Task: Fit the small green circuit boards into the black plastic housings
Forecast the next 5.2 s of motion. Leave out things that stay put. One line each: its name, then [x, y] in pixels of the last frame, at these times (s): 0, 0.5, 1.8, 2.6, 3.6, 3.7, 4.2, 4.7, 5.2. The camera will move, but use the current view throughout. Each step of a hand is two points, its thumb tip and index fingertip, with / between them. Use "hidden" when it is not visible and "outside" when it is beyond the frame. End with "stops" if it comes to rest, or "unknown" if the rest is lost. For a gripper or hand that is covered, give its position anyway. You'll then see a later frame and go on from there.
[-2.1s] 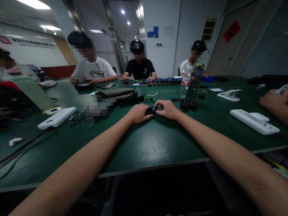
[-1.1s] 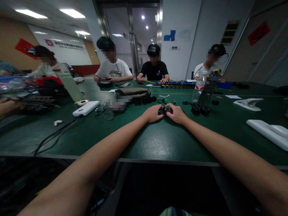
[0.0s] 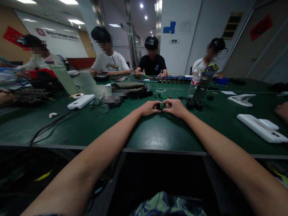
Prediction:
small green circuit board: [164, 106] [163, 107] [170, 104] [166, 104] [164, 101] [164, 101] [164, 100] [164, 102] [164, 102]
left hand: [161, 112]/[162, 104] [161, 112]/[163, 105] [157, 107]/[157, 102] [161, 104]/[161, 103] [163, 100]/[161, 105] [163, 100]/[161, 104] [163, 102]/[164, 100] [161, 105]/[164, 100] [162, 106]/[164, 101]
right hand: [164, 110]/[162, 106] [163, 111]/[164, 106] [169, 107]/[171, 104] [165, 107]/[164, 103] [164, 101]/[163, 103] [164, 101]/[165, 107] [164, 103]/[165, 103] stops

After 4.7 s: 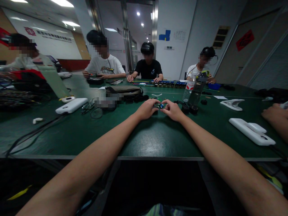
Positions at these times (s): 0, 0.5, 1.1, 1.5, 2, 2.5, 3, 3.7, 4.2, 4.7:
small green circuit board: [160, 106] [160, 106] [160, 106] [159, 105] [155, 105] [155, 105] [155, 104] [155, 104] [156, 105] [151, 100]
left hand: [157, 109]/[160, 104] [158, 110]/[160, 105] [159, 110]/[159, 106] [158, 109]/[158, 105] [156, 109]/[154, 105] [155, 110]/[153, 107] [145, 102]/[144, 100] [129, 96]/[126, 96] [157, 109]/[159, 104] [141, 102]/[143, 101]
right hand: [161, 110]/[161, 106] [161, 110]/[160, 107] [161, 109]/[160, 105] [173, 108]/[170, 105] [166, 115]/[162, 113] [166, 113]/[162, 112] stops

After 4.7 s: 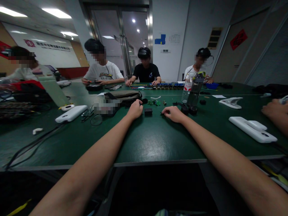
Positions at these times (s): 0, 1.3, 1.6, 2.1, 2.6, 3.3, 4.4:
flat black plastic cover: [166, 113] [158, 112] [159, 112] [159, 109] stops
left hand: [141, 106]/[143, 104] [159, 117]/[160, 110] [159, 117]/[158, 113] [159, 114]/[158, 111] [158, 114]/[159, 108] [158, 113]/[158, 108] [160, 112]/[160, 107]
right hand: [166, 115]/[161, 115] [163, 111]/[161, 111] [163, 111]/[160, 109] [161, 114]/[158, 109] [162, 113]/[159, 108] [161, 113]/[160, 107] [159, 114]/[158, 109]

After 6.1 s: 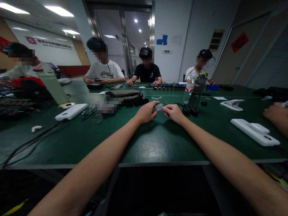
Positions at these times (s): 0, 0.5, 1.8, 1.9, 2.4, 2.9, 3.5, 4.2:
right hand: [162, 108]/[162, 113] [162, 107]/[162, 112] [162, 111]/[163, 116] [162, 111]/[163, 116] [161, 113]/[167, 116] [162, 113]/[160, 108] stops

